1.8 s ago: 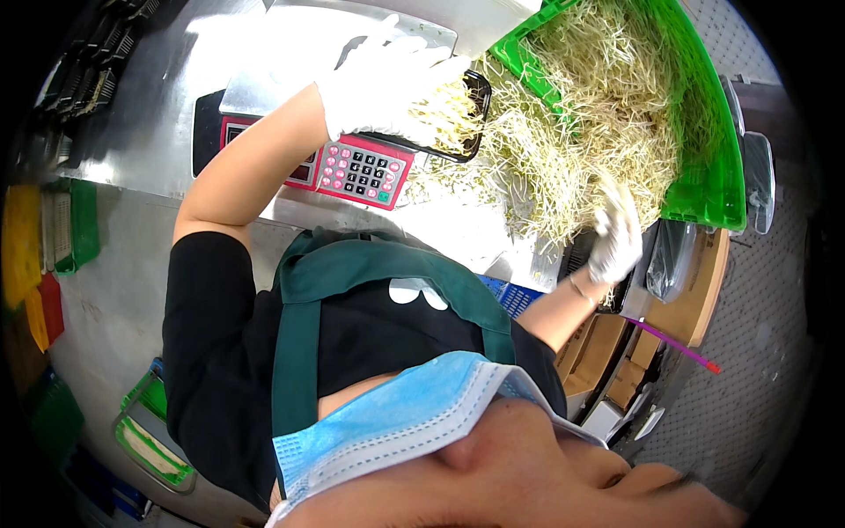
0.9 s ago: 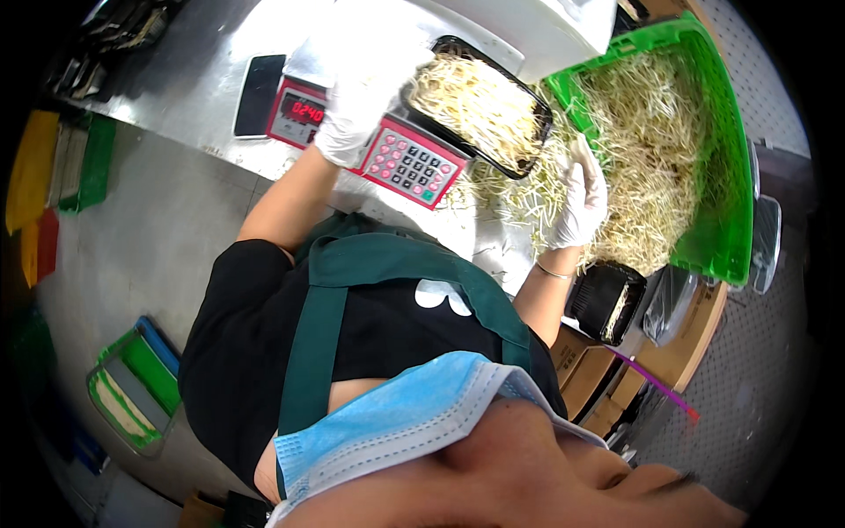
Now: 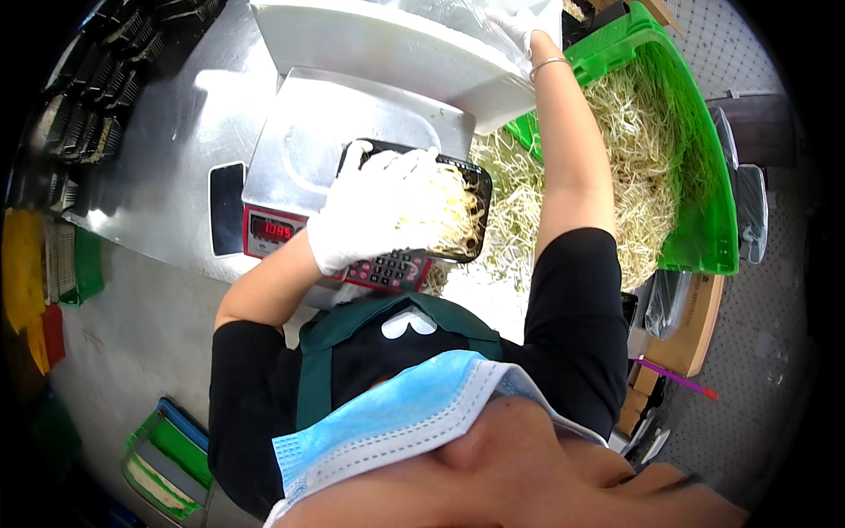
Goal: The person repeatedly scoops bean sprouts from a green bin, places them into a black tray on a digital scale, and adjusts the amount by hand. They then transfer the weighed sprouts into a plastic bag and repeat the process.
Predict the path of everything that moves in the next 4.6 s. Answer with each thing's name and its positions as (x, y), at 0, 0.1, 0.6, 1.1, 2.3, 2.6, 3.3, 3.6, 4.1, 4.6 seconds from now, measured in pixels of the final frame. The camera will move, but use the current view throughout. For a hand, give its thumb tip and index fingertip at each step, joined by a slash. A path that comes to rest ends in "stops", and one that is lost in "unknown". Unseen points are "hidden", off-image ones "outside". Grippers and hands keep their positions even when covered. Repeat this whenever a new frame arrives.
black plastic tray of sprouts: (417, 201) (415, 201) (422, 212) (407, 187) (394, 190) (409, 187) (91, 170) hidden hidden hidden
clear plastic lid: hidden (466, 18) (589, 75) (409, 180) (393, 187) (411, 185) hidden hidden hidden hidden
black plastic tray of sprouts: (612, 340) (612, 340) (612, 340) (612, 340) (612, 340) (612, 317) (644, 265) (464, 213) (425, 198) (425, 198)
left hand: (431, 239)/(433, 159) (429, 239)/(430, 157) (404, 248)/(399, 131) (372, 124)/(374, 115) (256, 139)/(266, 128) (421, 233)/(420, 252) unknown
right hand: (484, 14)/(497, 22) (472, 22)/(485, 26) (619, 49)/(604, 41) (476, 144)/(471, 138) (547, 216)/(570, 187) (606, 320)/(609, 322) (619, 299)/(635, 294) (475, 262)/(464, 232) (511, 300)/(569, 300) (537, 234)/(569, 216)

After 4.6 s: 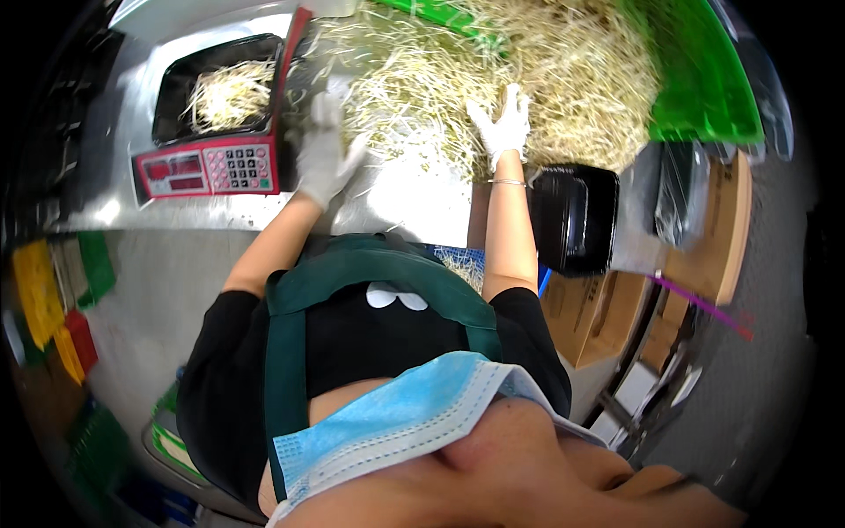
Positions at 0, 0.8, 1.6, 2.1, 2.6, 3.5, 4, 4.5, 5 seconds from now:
large handful of bean sprouts: (416, 106) (401, 119) (410, 109) (406, 116) (418, 117) (417, 115) (418, 123) (415, 140) (412, 142)
left hand: (361, 139)/(336, 95) (381, 61)/(376, 46) (388, 62)/(381, 43) (385, 53)/(372, 29) (411, 124)/(416, 93) (394, 115)/(372, 71) (403, 121)/(416, 95) (400, 125)/(419, 109) (385, 169)/(400, 136)
right hand: (461, 108)/(508, 84) (367, 41)/(383, 11) (430, 89)/(442, 68) (394, 43)/(398, 19) (413, 151)/(435, 109) (455, 104)/(465, 86) (422, 105)/(440, 65) (421, 141)/(435, 100) (455, 138)/(464, 97)

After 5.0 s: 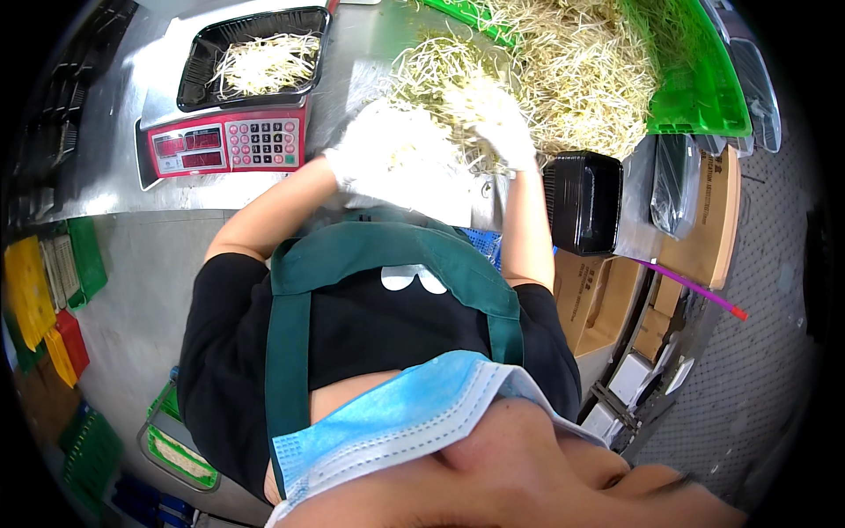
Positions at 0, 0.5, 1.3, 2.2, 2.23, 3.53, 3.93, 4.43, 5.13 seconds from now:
black plastic tray of sprouts: (255, 59) (255, 59) (340, 74) (285, 69) (280, 69) (254, 50) stops
large handful of bean sprouts: (436, 125) (409, 133) (423, 44) (291, 69) (287, 68) (257, 52) stops
small handful of bean sprouts: hidden hidden hidden hidden hidden (440, 93) (438, 96) (424, 110) (433, 118)
left hand: (407, 152)/(422, 120) (396, 167)/(397, 151) (298, 72)/(307, 72) (272, 72)/(272, 32) (269, 72)/(267, 29) (404, 195)/(411, 131) (414, 125)/(401, 81) (369, 110)/(346, 71) (419, 90)/(417, 64)
right hand: (474, 125)/(481, 88) (391, 160)/(429, 97) (458, 66)/(415, 15) (306, 73)/(303, 38) (313, 69)/(305, 31) (478, 90)/(518, 71) (448, 49)/(466, 27) (376, 28)/(382, 1) (418, 63)/(427, 33)

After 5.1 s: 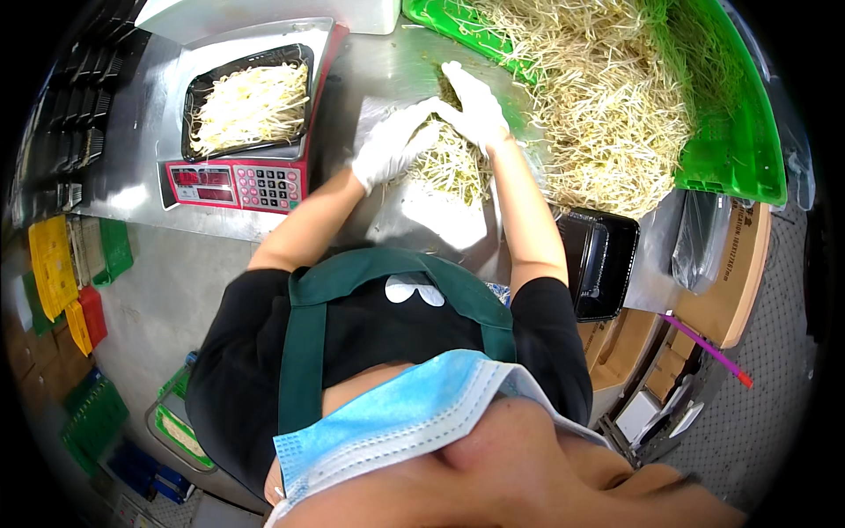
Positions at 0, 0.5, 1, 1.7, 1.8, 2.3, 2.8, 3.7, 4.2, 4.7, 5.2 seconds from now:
small handful of bean sprouts: (446, 164) (439, 157) (458, 149) (446, 175) (446, 176) (441, 192) (450, 193) (425, 194) (433, 191) (432, 203) (426, 200)
left hand: (432, 134)/(432, 103) (430, 229)/(441, 172) (448, 153)/(446, 101) (416, 183)/(432, 154) (402, 190)/(416, 158) (437, 177)/(449, 144) (441, 186)/(454, 172) (378, 210)/(391, 167) (392, 200)/(404, 162) (409, 215)/(423, 178) (374, 230)/(384, 180)
right hand: (434, 101)/(447, 65) (433, 71)/(437, 44) (492, 133)/(513, 112) (488, 194)/(515, 160) (491, 201)/(535, 172) (454, 150)/(471, 116) (476, 177)/(505, 142) (479, 221)/(507, 182) (469, 203)/(482, 169) (461, 222)/(471, 192) (492, 233)/(515, 199)

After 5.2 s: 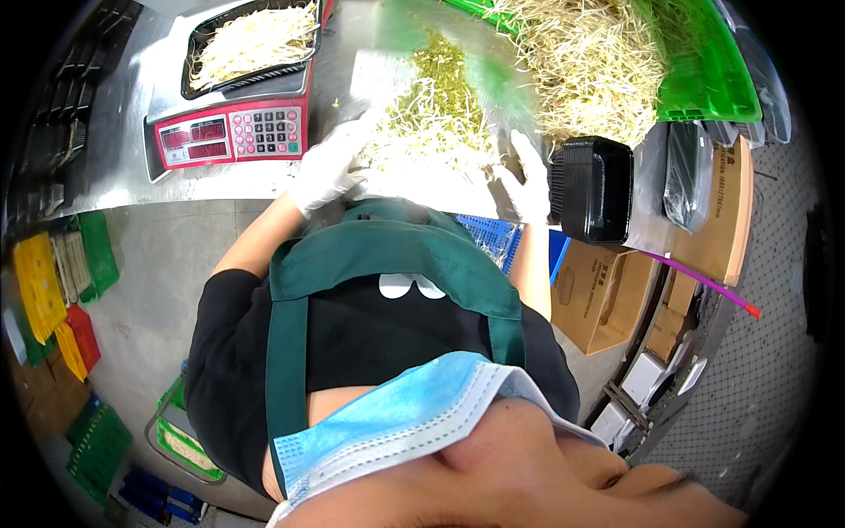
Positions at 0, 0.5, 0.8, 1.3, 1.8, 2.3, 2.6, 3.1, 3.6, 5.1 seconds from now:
small handful of bean sprouts: (425, 135) (434, 137) (435, 153) (443, 146) (435, 148) (614, 182) (607, 183) (652, 230) stops
pile of green sprout husks: (444, 75) (444, 75) (444, 75) (444, 75) (444, 75) (446, 106) (446, 102) (434, 97) (467, 168) (498, 255)
large heap of bean sprouts: (594, 73) (594, 73) (594, 73) (594, 73) (594, 73) (594, 73) (594, 73) (594, 73) (594, 73) (589, 89)
left hand: (373, 172)/(382, 117) (404, 149)/(422, 103) (412, 162)/(428, 135) (422, 171)/(423, 118) (426, 167)/(435, 141) (428, 151)/(434, 100) (428, 131)/(444, 104) (406, 196)/(386, 127) (456, 186)/(458, 129) (578, 18)/outside
right hand: (491, 167)/(509, 133) (468, 163)/(480, 125) (457, 161)/(464, 136) (455, 164)/(468, 126) (422, 153)/(438, 117) (628, 178)/(635, 146) (606, 191)/(625, 174) (451, 109)/(489, 67) (456, 128)/(454, 114) (612, 252)/(608, 261)

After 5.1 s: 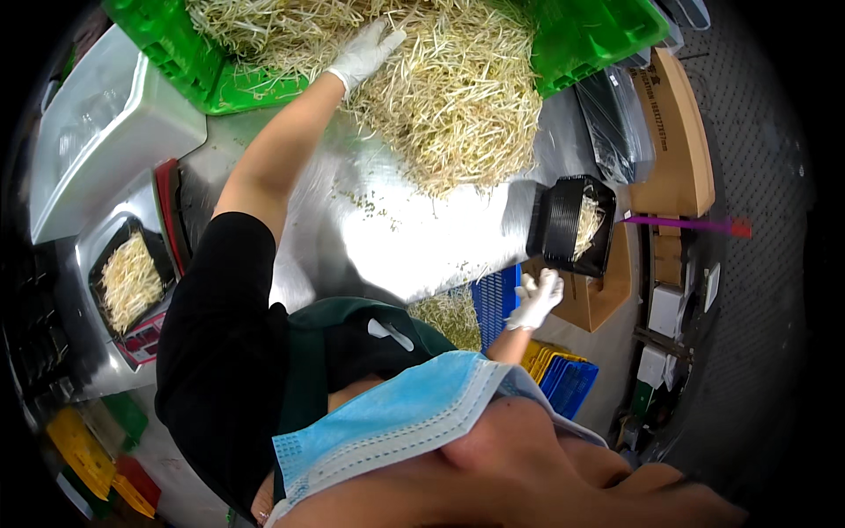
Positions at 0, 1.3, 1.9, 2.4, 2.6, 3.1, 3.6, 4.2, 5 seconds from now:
stack of black plastic trays: (574, 224) (574, 224) (574, 224) (574, 224) (574, 224) (574, 224) (572, 218) (484, 170) (484, 170)
small handful of bean sprouts: (588, 224) (588, 224) (588, 224) (588, 224) (588, 224) (588, 224) (581, 209) (483, 171) (483, 171)
large heap of bean sprouts: (456, 103) (447, 127) (395, 165) (320, 186) (316, 184) (309, 172) (307, 177) (294, 182) (300, 178)
left hand: (400, 35)/(375, 20) (441, 68)/(394, 49) (399, 94)/(387, 83) (310, 205)/(302, 166) (344, 274)/(327, 231) (293, 240)/(308, 211) (276, 290)/(279, 272) (271, 303)/(275, 291) (114, 270)/(99, 251)
right hand: (552, 264)/(557, 266) (536, 130)/(528, 123) (450, 173)/(441, 166) (464, 168)/(466, 175) (501, 126)/(534, 118) (436, 218)/(472, 192) (549, 222)/(570, 213) (298, 195)/(277, 114) (302, 148)/(268, 79)

